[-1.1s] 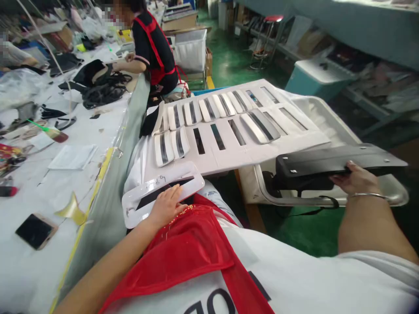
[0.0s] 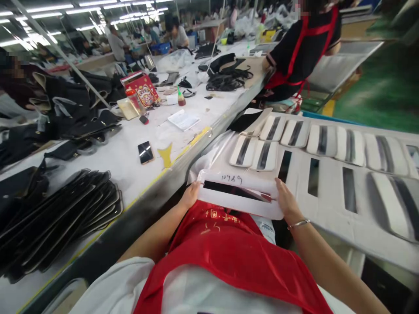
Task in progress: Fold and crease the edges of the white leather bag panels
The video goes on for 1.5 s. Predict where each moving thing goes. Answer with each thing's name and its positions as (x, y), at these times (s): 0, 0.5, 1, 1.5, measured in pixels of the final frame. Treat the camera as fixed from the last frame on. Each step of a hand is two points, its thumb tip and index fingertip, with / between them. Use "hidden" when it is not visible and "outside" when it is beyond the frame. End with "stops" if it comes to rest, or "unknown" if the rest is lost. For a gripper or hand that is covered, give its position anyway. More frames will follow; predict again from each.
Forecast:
white slotted template with handwritten numbers: (238, 193) (233, 193) (227, 192) (228, 190)
left hand: (199, 181)/(202, 180) (191, 181)/(198, 183) (188, 185)/(195, 183) (192, 197)/(199, 189)
right hand: (277, 182)/(275, 179) (273, 186)/(267, 190) (269, 185)/(265, 190) (269, 184)/(264, 191)

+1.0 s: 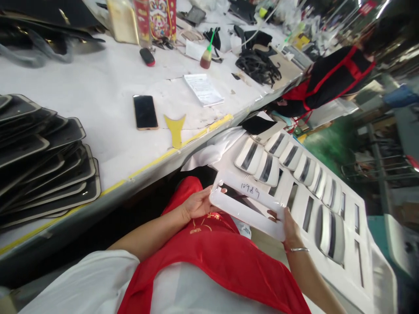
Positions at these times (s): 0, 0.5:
left hand: (214, 188)/(221, 186) (214, 204)/(219, 193)

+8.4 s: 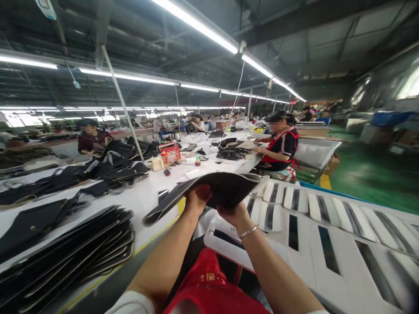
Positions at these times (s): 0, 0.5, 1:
large black leather panel with brown backing: (206, 188) (200, 196) (191, 196)
left hand: (201, 183)/(204, 186) (198, 192)/(208, 193) (158, 203)/(164, 187)
right hand: (226, 195)/(222, 198) (214, 203)/(210, 194) (214, 175)/(210, 176)

